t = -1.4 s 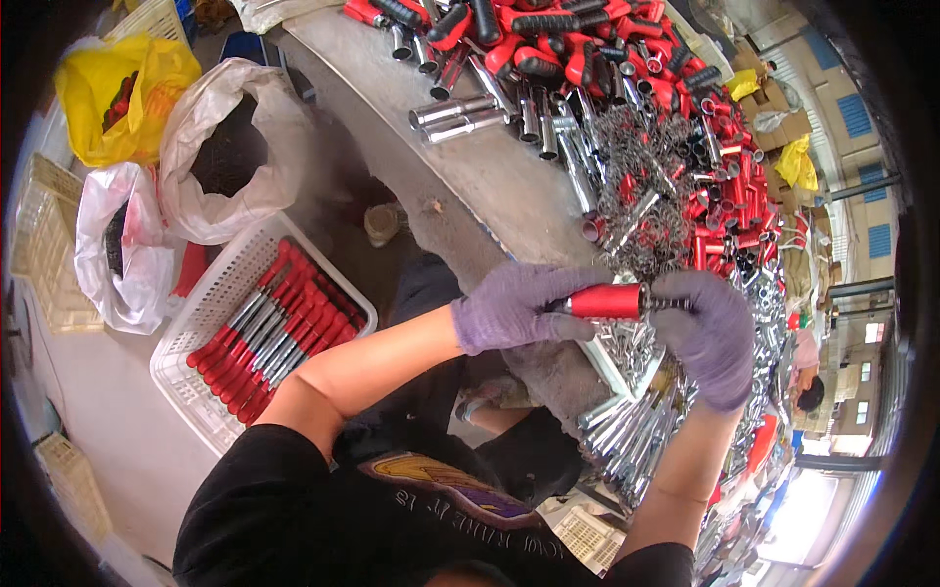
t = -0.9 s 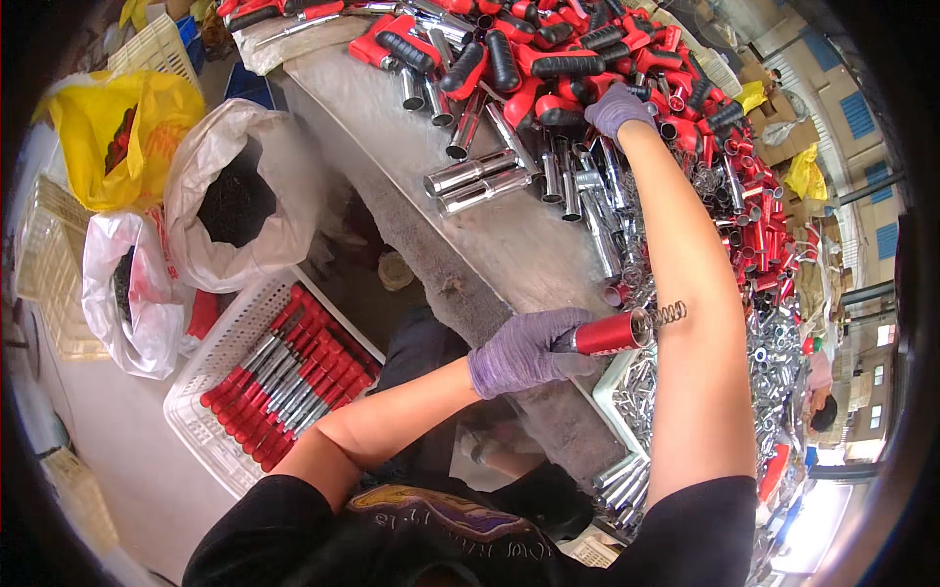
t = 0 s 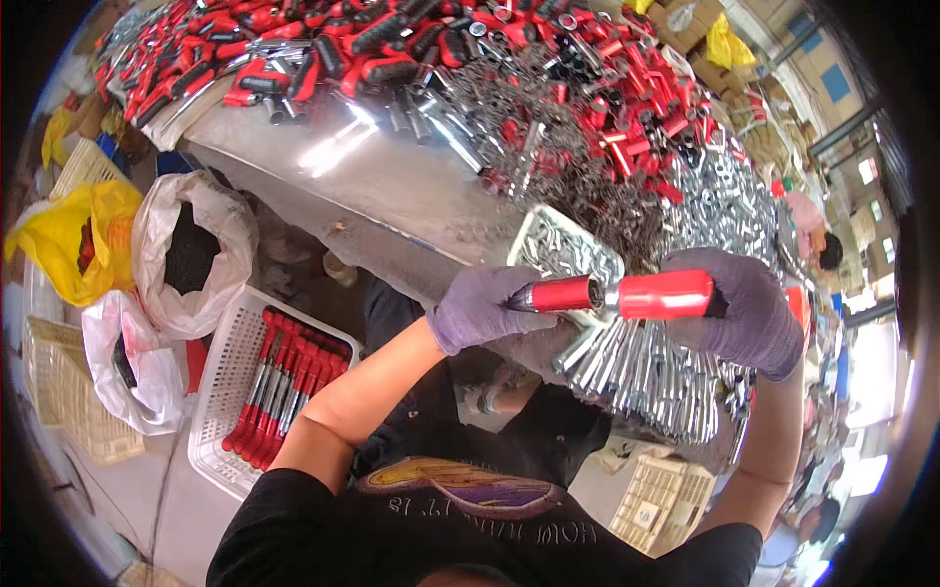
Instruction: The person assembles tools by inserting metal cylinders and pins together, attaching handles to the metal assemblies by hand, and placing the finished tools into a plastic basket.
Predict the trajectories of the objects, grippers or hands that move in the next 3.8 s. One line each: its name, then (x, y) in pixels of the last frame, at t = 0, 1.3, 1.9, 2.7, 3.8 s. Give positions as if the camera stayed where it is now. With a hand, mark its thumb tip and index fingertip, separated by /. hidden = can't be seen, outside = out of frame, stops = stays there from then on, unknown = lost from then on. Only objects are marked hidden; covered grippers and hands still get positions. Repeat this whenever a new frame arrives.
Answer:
metal shaft assembly with red sleeve: (546, 296) (560, 334) (566, 309) (559, 329) (555, 367)
red and black pistol-grip handle: (681, 295) (664, 338) (671, 315) (654, 340) (628, 412)
left hand: (546, 326)/(537, 288) (548, 347)/(545, 319) (552, 319)/(552, 285) (548, 357)/(555, 324) (540, 367)/(556, 342)
right hand: (673, 336)/(676, 269) (641, 362)/(647, 326) (646, 332)/(656, 305) (630, 362)/(640, 326) (630, 418)/(638, 381)

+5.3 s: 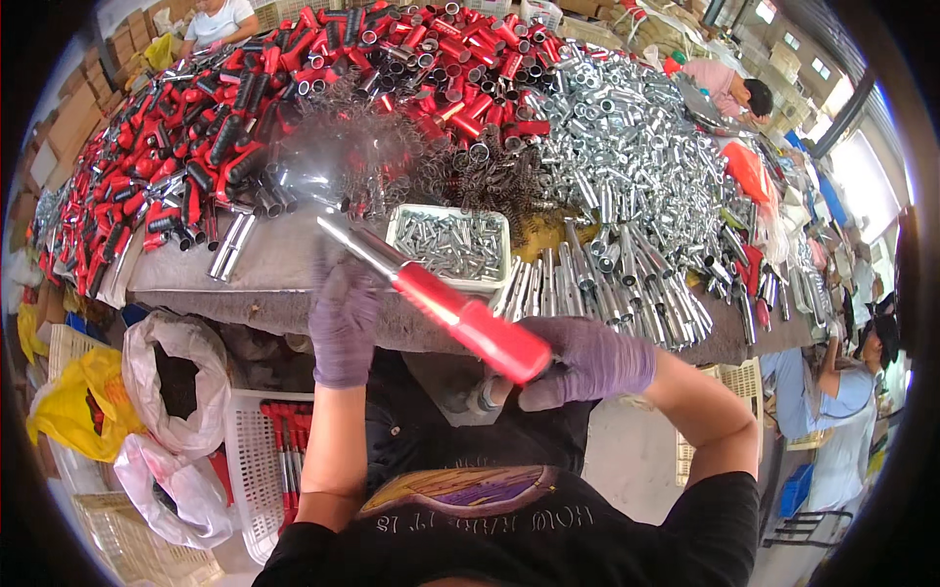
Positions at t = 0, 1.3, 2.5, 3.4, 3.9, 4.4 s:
metal shaft assembly with red sleeve: (399, 273) (437, 304) (446, 328) (469, 337) (472, 331) (478, 335)
red and black pistol-grip handle: (511, 348) (397, 387) hidden hidden hidden hidden
left hand: (382, 268)/(372, 242) (453, 299)/(459, 298) (466, 345)/(470, 331) (488, 354)/(492, 332) stops
right hand: (526, 375)/(507, 332) (322, 187)/(327, 177) (476, 313)/(461, 292) (505, 321)/(495, 300) (505, 325)/(482, 303) (497, 330)/(495, 305)

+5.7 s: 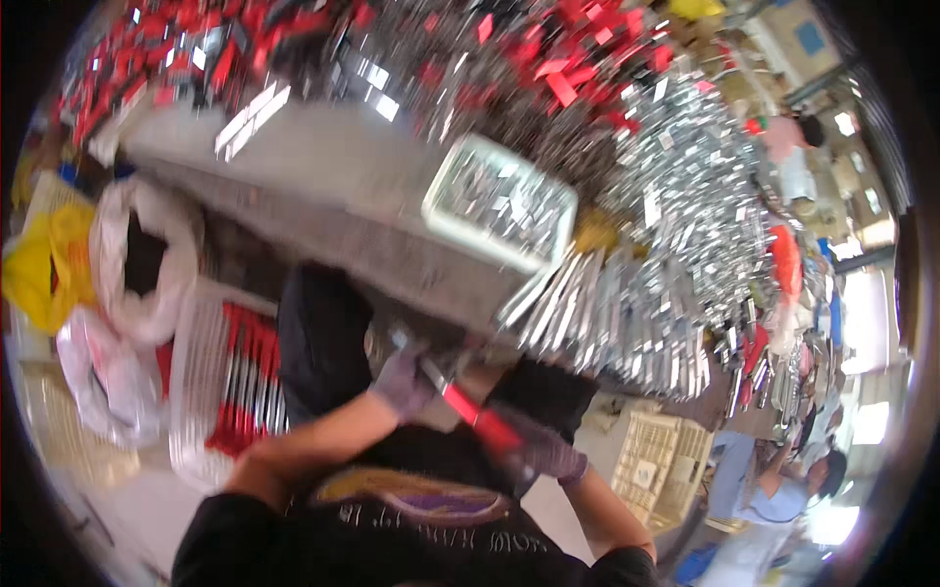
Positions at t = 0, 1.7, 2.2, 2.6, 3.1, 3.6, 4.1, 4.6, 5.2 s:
metal shaft assembly with red sleeve: (445, 389) hidden hidden (448, 380) (318, 352) (260, 412) hidden hidden hidden
red and black pistol-grip handle: (502, 437) hidden hidden (486, 429) (389, 442) (264, 357) (275, 317) hidden hidden
left hand: (432, 343)/(442, 340) (488, 411)/(488, 410) (472, 411)/(465, 404) (443, 331)/(447, 335) (241, 283)/(261, 275) (260, 370)/(256, 349) (270, 327)/(262, 317) (238, 318)/(234, 305) (530, 353)/(536, 342)
right hand: (501, 455)/(487, 415) (449, 372)/(461, 357) (445, 394)/(453, 383) (476, 427)/(472, 403) (410, 397)/(392, 399) (275, 370)/(280, 360) (332, 394)/(330, 373) (493, 356)/(501, 339) (637, 262)/(654, 260)

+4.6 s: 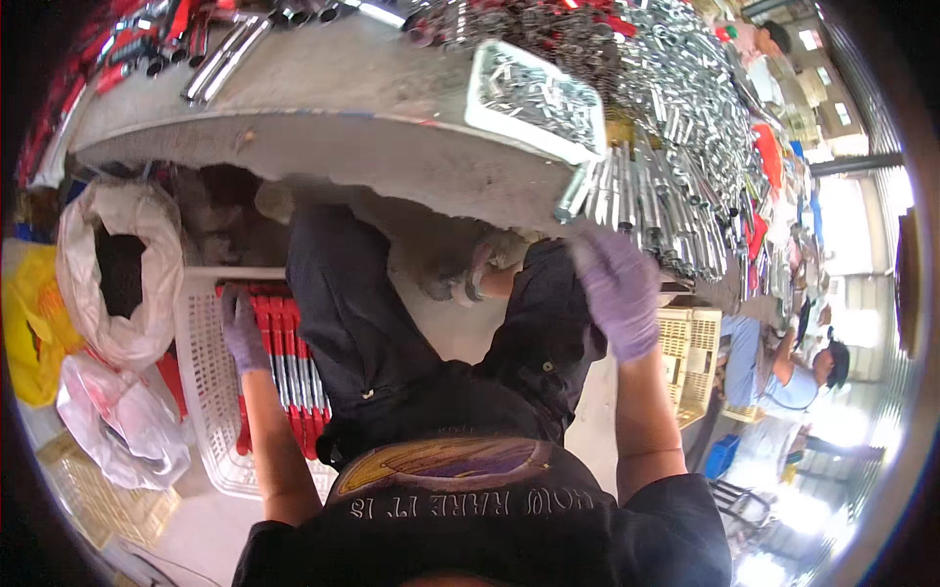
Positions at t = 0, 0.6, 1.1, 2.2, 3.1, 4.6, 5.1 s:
slotted steel rod: hidden hidden (628, 144) (484, 94) (284, 179) (524, 233) (502, 225)
short metal cylinder: hidden (661, 152) (664, 152) (513, 57) (290, 150) hidden hidden
chrome tube: (235, 62) (235, 62) (235, 62) (235, 62) (237, 24) (544, 166) (520, 164)
small metal pin: hidden hidden hidden hidden hidden (514, 102) (549, 74)
left hand: (244, 295)/(235, 282) (609, 243)/(605, 235) (635, 154)/(641, 159) (488, 112)/(468, 86) (274, 193)/(294, 189) (535, 198)/(536, 197) (513, 194)/(511, 189)
right hand: (576, 252)/(576, 234) (660, 158)/(672, 157) (671, 152)/(666, 140) (535, 36)/(523, 24) (243, 31)/(241, 10) (528, 111)/(526, 103) (568, 102)/(550, 85)

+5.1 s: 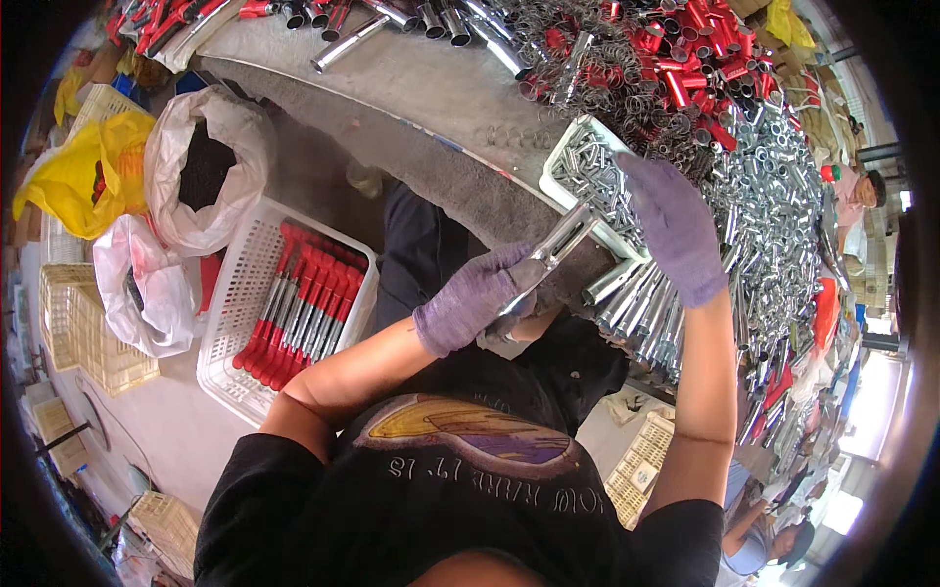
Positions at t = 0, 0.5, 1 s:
slotted steel rod: (526, 283) (529, 302) (540, 304)
chrome tube: (564, 238) (572, 248) (573, 262)
small metal pin: (623, 164) (575, 263) (556, 276)
left hand: (541, 261)/(551, 255) (553, 283)/(561, 265) (552, 293)/(558, 268)
right hand: (630, 196)/(621, 174) (580, 276)/(592, 259) (552, 305)/(575, 277)

